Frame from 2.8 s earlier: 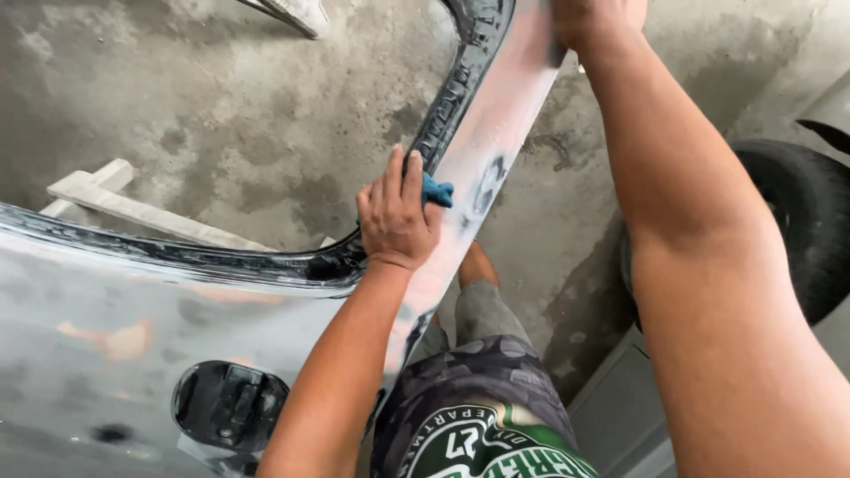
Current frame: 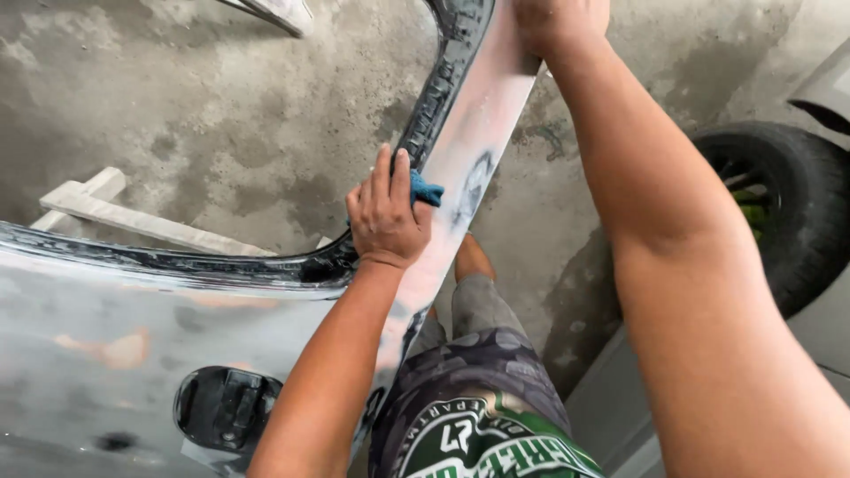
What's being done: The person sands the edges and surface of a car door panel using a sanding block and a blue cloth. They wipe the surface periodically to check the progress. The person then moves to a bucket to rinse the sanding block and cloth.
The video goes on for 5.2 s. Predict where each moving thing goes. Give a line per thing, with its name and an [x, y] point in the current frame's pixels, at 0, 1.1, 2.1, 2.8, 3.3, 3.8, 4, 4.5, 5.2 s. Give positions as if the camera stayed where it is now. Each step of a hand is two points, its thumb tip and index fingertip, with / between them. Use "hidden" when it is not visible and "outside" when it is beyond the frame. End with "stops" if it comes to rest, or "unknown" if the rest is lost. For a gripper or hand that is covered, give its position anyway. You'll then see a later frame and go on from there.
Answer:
sanding block wrapped in gray sandpaper: hidden [457, 164] hidden [518, 6] [455, 181] [449, 159] [447, 150] [449, 159] [451, 173]
right hand: [517, 29]/[529, 14] [456, 213]/[450, 167] outside [520, 42]/[527, 4] [460, 219]/[450, 173] [518, 13]/outside [460, 194]/[454, 138] unknown

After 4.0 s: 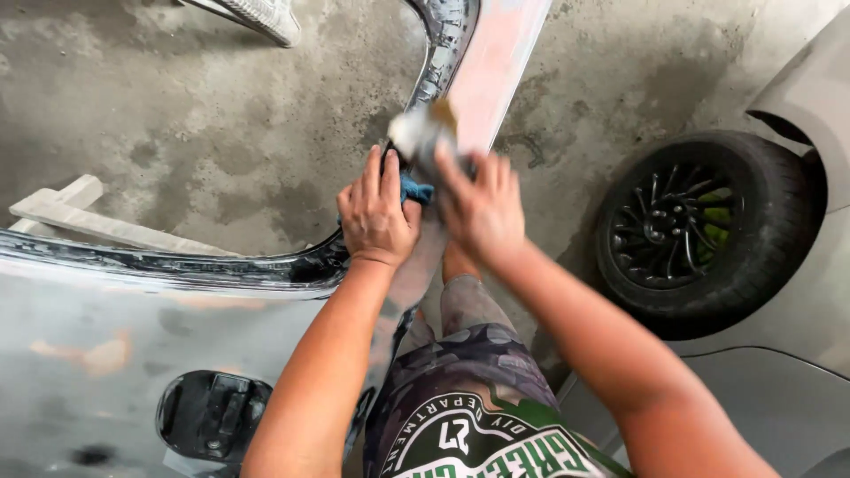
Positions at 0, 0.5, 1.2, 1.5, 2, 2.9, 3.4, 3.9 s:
sanding block wrapped in gray sandpaper: [438, 146] [440, 156] [443, 169] [444, 174] [450, 70] [442, 173] [467, 26] hidden

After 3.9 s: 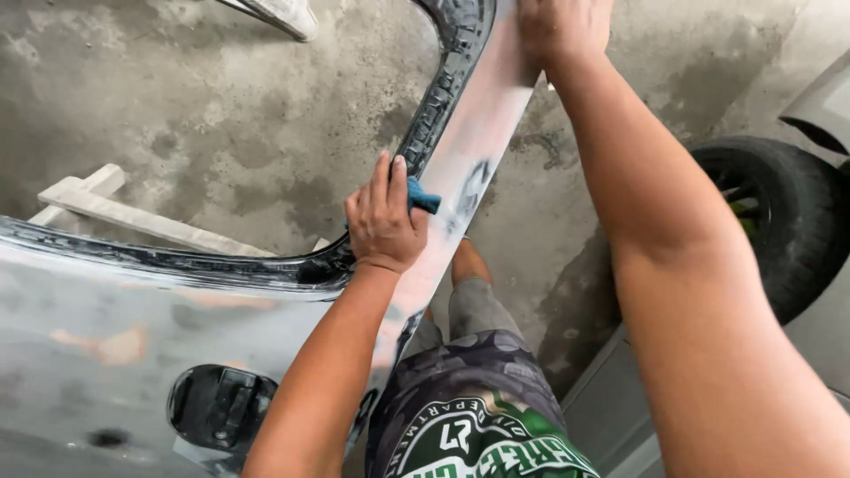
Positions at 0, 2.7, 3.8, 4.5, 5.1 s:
sanding block wrapped in gray sandpaper: hidden hidden [428, 140] [427, 158] [443, 97]
blue cloth: [421, 197] [419, 197] [385, 245] [383, 250] [385, 252]
left hand: [416, 205]/[398, 157] [415, 204]/[396, 156] [381, 261]/[361, 217] [379, 265]/[359, 218] [385, 268]/[362, 221]
right hand: outside [547, 27]/[553, 22] [438, 192]/[432, 144] [439, 207]/[433, 161] [443, 151]/[446, 93]

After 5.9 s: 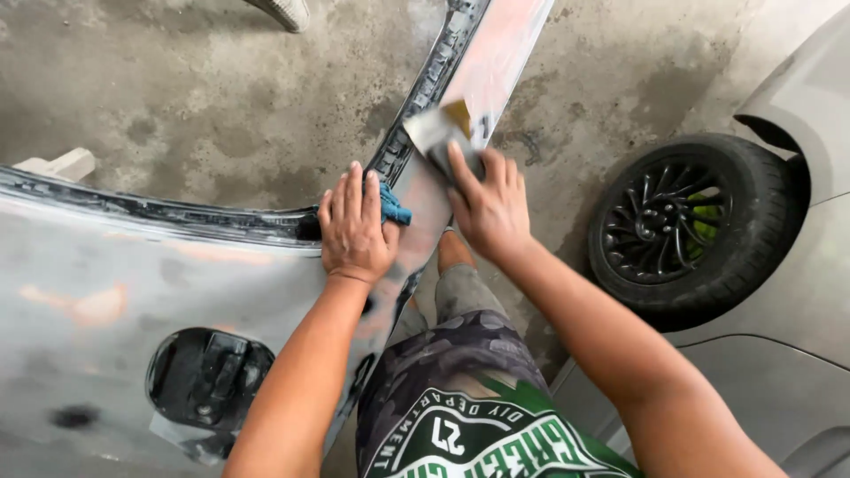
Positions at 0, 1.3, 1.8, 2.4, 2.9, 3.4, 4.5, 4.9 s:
sanding block wrapped in gray sandpaper: [450, 146] [428, 106] [451, 56] outside [427, 143] outside [575, 71] [609, 40]
blue cloth: [392, 204] [391, 200] [388, 196] [396, 208] [396, 208] [470, 105] [435, 179] outside
left hand: [389, 222]/[369, 171] [389, 218]/[368, 169] [386, 219]/[368, 171] [390, 218]/[370, 170] [390, 226]/[380, 180] [517, 152]/[512, 100] [472, 246]/[475, 199] [562, 28]/outside
right hand: [453, 198]/[452, 148] [439, 153]/[436, 101] unknown

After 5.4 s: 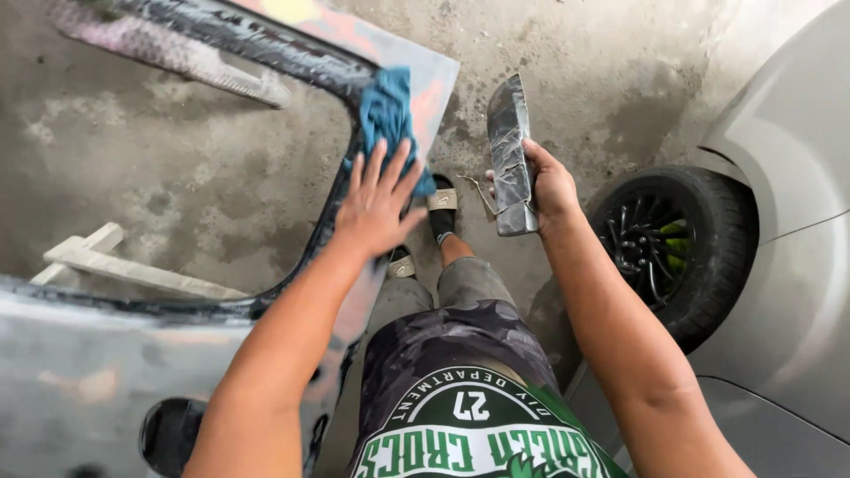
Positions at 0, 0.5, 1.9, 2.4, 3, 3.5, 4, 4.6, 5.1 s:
sanding block wrapped in gray sandpaper: [511, 157] [474, 244] [541, 177] [541, 202] [499, 315] [490, 318] [500, 249] [510, 219] [493, 258]
blue cloth: [390, 125] [277, 361] hidden hidden [263, 373] stops
left hand: [424, 212]/[420, 160] [327, 426]/[307, 389] [453, 156]/[433, 93] [447, 167]/[430, 107] [386, 329]/[368, 280] [369, 374]/[349, 325] [412, 260]/[393, 201] [437, 202]/[416, 137] [405, 281]/[386, 217]
right hand: [528, 142]/[502, 145] [489, 235]/[463, 236] [558, 165]/[537, 155] [558, 194]/[536, 182] [513, 312]/[495, 290] [503, 314]/[486, 294] [514, 240]/[496, 221] [524, 210]/[507, 194] [507, 253]/[490, 232]

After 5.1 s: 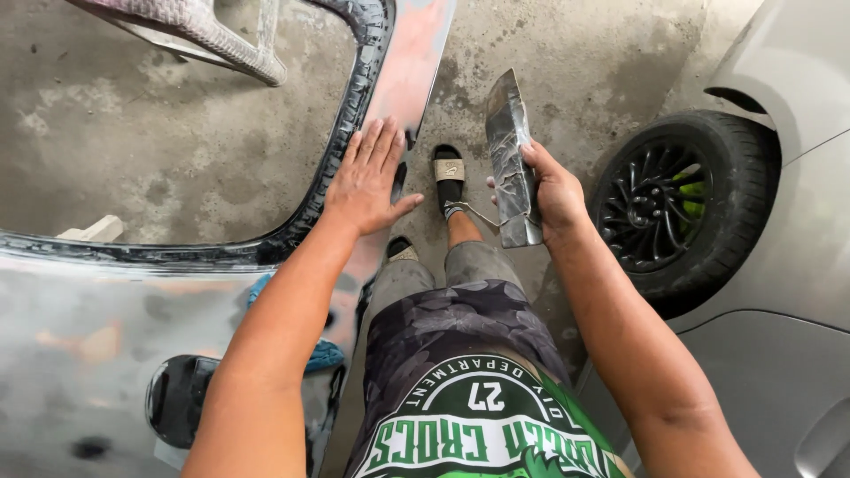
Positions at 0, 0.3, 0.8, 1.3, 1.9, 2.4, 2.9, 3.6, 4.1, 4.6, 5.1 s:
sanding block wrapped in gray sandpaper: [513, 159] [514, 166] [541, 118] [542, 120] [455, 198] [467, 230] [505, 168] [539, 92] [503, 183] [499, 245] [483, 268]
left hand: [420, 199]/[397, 130] [412, 214]/[389, 146] [472, 51]/outside [462, 60]/outside [395, 273]/[373, 220] [381, 332]/[358, 281] [430, 176]/[408, 116] [459, 65]/outside [428, 177]/[400, 114] [409, 232]/[383, 168] [389, 283]/[364, 227]
right hand: [529, 146]/[507, 135] [528, 152]/[507, 141] [558, 104]/[535, 99] [560, 109]/[536, 103] [468, 184]/[445, 189] [479, 216]/[459, 220] [519, 155]/[498, 150] [555, 76]/[530, 76] [517, 172]/[496, 160] [513, 239]/[495, 222] [496, 262]/[480, 241]

